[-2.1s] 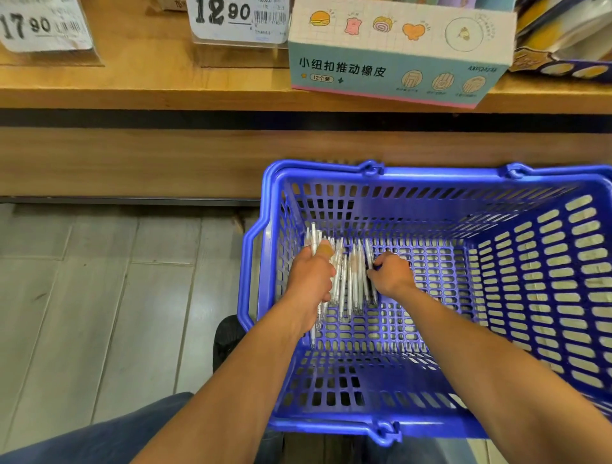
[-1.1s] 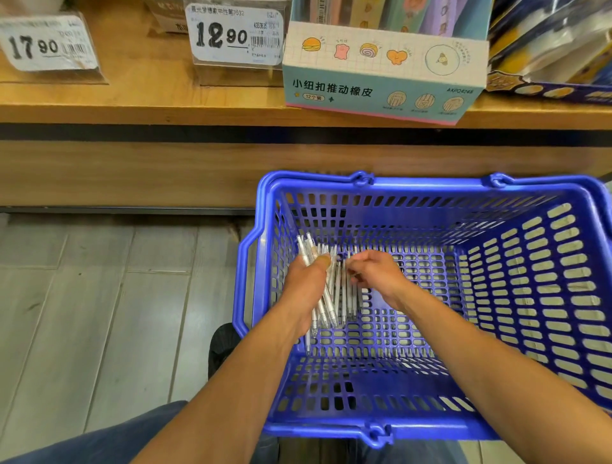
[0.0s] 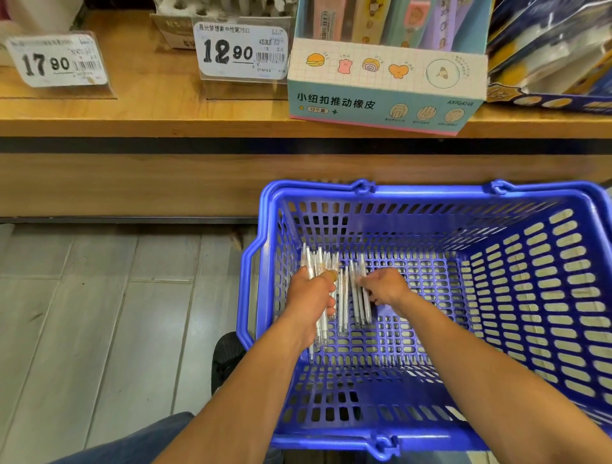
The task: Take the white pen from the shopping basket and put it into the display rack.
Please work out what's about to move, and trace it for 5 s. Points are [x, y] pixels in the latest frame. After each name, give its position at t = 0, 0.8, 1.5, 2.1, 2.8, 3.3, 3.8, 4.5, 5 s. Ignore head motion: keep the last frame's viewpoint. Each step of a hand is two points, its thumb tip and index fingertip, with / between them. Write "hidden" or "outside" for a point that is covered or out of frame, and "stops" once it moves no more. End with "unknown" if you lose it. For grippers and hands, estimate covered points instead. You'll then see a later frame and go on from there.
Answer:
white pen: [364, 288] [336, 297] hidden hidden hidden hidden hidden hidden hidden
white pen: hidden hidden [368, 291] [337, 295] hidden hidden hidden hidden hidden
white pen: hidden hidden hidden hidden [355, 292] [363, 297] [340, 288] hidden hidden
left hand: [332, 273]/[314, 266] [339, 267]/[343, 273] [334, 268]/[330, 269] [350, 257]/[306, 263] [335, 270]/[319, 272] [340, 267]/[320, 273] [351, 255]/[305, 261] [335, 278]/[329, 274] [339, 275]/[329, 272]
right hand: [356, 279]/[364, 289] [347, 270]/[344, 278] [367, 287]/[374, 293] [330, 291]/[333, 282] [355, 281]/[362, 282] [354, 290]/[365, 291] [335, 284]/[337, 273] [348, 291]/[357, 282] [344, 287]/[344, 292]

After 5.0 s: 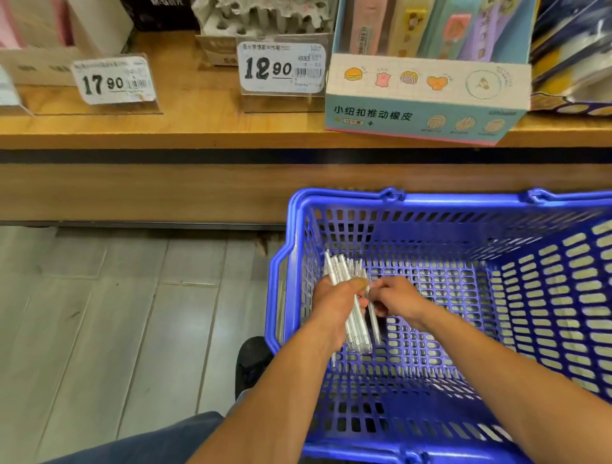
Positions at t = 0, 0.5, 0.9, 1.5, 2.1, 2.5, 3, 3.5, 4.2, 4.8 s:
bunch of white pens: [348, 303] [349, 302] [345, 303] [347, 304] [350, 300] [344, 299] [327, 289] [329, 290] [335, 305] [319, 288]
white pen: [372, 314] [359, 299] hidden hidden hidden hidden hidden hidden hidden hidden
white pen: hidden hidden hidden hidden hidden hidden [356, 290] [370, 292] [347, 301] hidden
left hand: [365, 284]/[356, 280] [373, 264]/[326, 271] [361, 285]/[348, 280] [364, 283]/[346, 281] [371, 267]/[365, 274] [370, 270]/[371, 274] [350, 257]/[352, 257] [353, 251]/[353, 251] [371, 267]/[366, 274] [344, 255]/[340, 257]
right hand: [368, 296]/[369, 301] [356, 293]/[358, 283] [371, 291]/[373, 288] [367, 301]/[377, 305] [371, 286]/[368, 276] [374, 277]/[364, 272] [358, 288]/[365, 297] [368, 287]/[375, 292] [341, 291]/[344, 287] [368, 290]/[372, 278]

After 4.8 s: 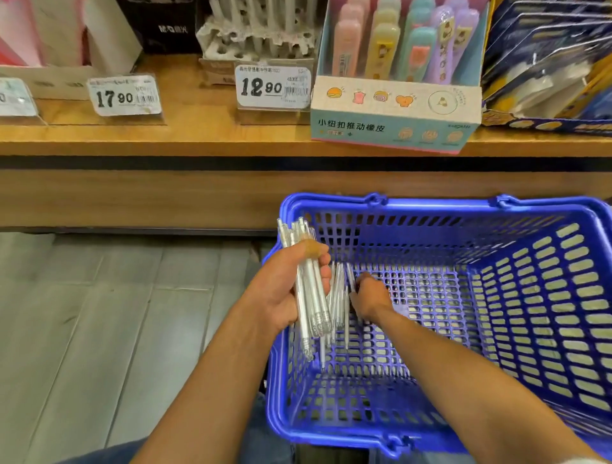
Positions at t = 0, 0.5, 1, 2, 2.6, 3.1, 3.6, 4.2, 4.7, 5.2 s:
bunch of white pens: [307, 283] [311, 284] [311, 283] [301, 266] [12, 26] hidden hidden hidden hidden hidden
white pen: [354, 291] [361, 282] [323, 276] hidden hidden hidden hidden hidden hidden hidden
white pen: hidden hidden hidden [357, 312] [427, 231] hidden hidden hidden hidden hidden
left hand: [330, 253]/[326, 254] [336, 250]/[336, 254] [342, 250]/[342, 257] [329, 245]/[328, 246] [174, 34]/outside unknown
right hand: [357, 294]/[361, 283] [359, 281]/[358, 268] [330, 260]/[325, 252] [364, 293]/[365, 305] [429, 179]/[446, 179] unknown

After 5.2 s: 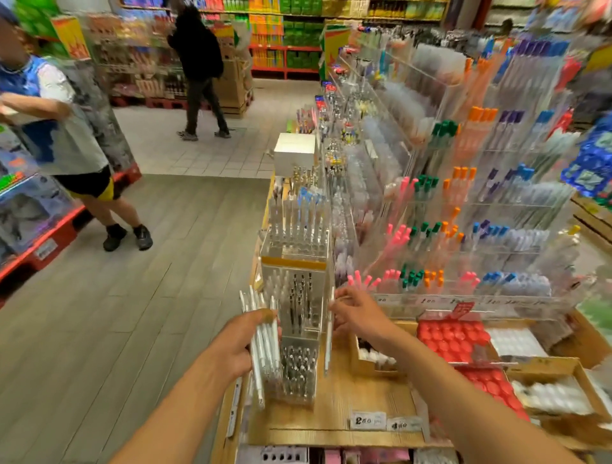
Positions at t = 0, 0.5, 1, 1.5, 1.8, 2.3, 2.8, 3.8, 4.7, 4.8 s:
bunch of white pens: [262, 341] [269, 276] [276, 269] [276, 257] [273, 257] [272, 259] [274, 262] [265, 267] [273, 259] [271, 259]
white pen: [330, 330] [350, 210] [325, 224] [321, 224] [321, 223] hidden hidden hidden hidden hidden
white pen: hidden hidden hidden hidden hidden [288, 254] [289, 261] [312, 223] hidden hidden
left hand: [278, 319]/[280, 322] [281, 260]/[285, 261] [289, 251]/[290, 252] [294, 243]/[297, 246] [291, 240]/[294, 245] [296, 241]/[299, 247] [298, 244]/[306, 249] [282, 246]/[284, 247] [292, 241]/[300, 245] [290, 241]/[298, 246]
right hand: [329, 303]/[330, 299] [358, 200]/[355, 199] [329, 213]/[329, 216] [323, 215]/[325, 212] [322, 214]/[327, 210] [306, 231]/[303, 226] [299, 230]/[303, 229] [314, 207]/[318, 205] [287, 221]/[288, 228] [288, 216]/[290, 221]

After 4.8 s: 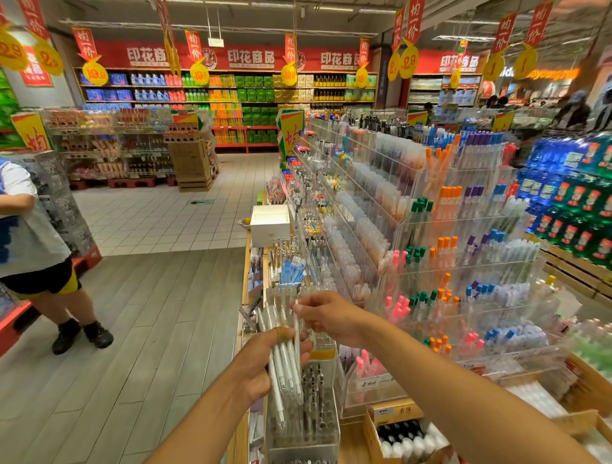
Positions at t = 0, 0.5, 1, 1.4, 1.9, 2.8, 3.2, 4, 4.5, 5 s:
bunch of white pens: [281, 361] [274, 364] [278, 362] [278, 358] [286, 356] [270, 363] [268, 364] [275, 356] [268, 362] [263, 367]
white pen: [297, 344] [318, 298] [308, 309] [308, 309] hidden hidden hidden hidden hidden hidden
white pen: hidden hidden hidden hidden [297, 347] [307, 297] [301, 305] hidden hidden hidden
white pen: hidden hidden hidden hidden hidden hidden hidden [285, 343] [292, 328] [297, 304]
left hand: [300, 337]/[308, 340] [287, 344]/[295, 347] [290, 342]/[298, 344] [291, 341]/[297, 342] [302, 340]/[307, 334] [283, 339]/[291, 340] [283, 340]/[287, 339] [287, 330]/[297, 325] [284, 334]/[290, 333] [278, 337]/[284, 343]
right hand: [294, 309]/[296, 314] [317, 270]/[322, 274] [298, 294]/[307, 293] [301, 292]/[314, 292] [287, 312]/[292, 316] [308, 274]/[308, 275] [300, 289]/[298, 287] [287, 308]/[284, 308] [291, 289]/[296, 286] [293, 281]/[305, 283]

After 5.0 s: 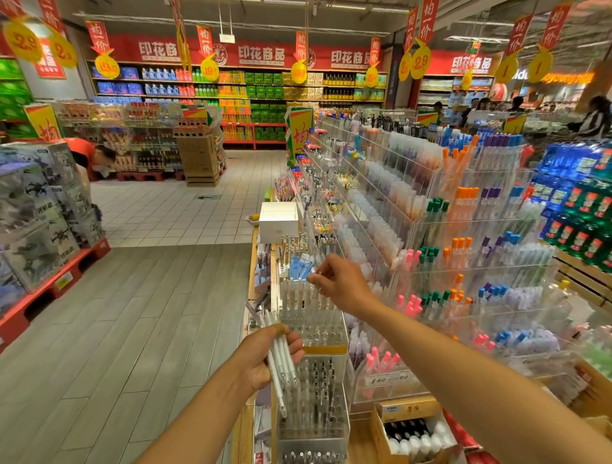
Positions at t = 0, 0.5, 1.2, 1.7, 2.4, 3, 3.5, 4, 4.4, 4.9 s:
bunch of white pens: [277, 359] [274, 359] [282, 352] [282, 354] [269, 360] [268, 361] [267, 358] [270, 353] [263, 356] [261, 357]
white pen: hidden hidden hidden [292, 340] [307, 292] [298, 305] [297, 308] hidden hidden hidden
white pen: hidden hidden hidden hidden hidden hidden hidden [283, 336] [285, 325] [294, 289]
left hand: [292, 331]/[299, 336] [290, 332]/[295, 338] [296, 324]/[306, 331] [301, 322]/[311, 329] [279, 331]/[282, 340] [279, 334]/[285, 339] [278, 327]/[289, 336] [287, 316]/[297, 320] [269, 316]/[280, 332] [266, 322]/[275, 332]
right hand: [308, 276]/[321, 278] [302, 289]/[314, 287] [295, 285]/[293, 274] [294, 302]/[292, 308] [314, 267]/[307, 269] [304, 284]/[295, 286] [301, 285]/[292, 285] [278, 298]/[282, 300] [292, 287]/[291, 288] [296, 267]/[294, 267]

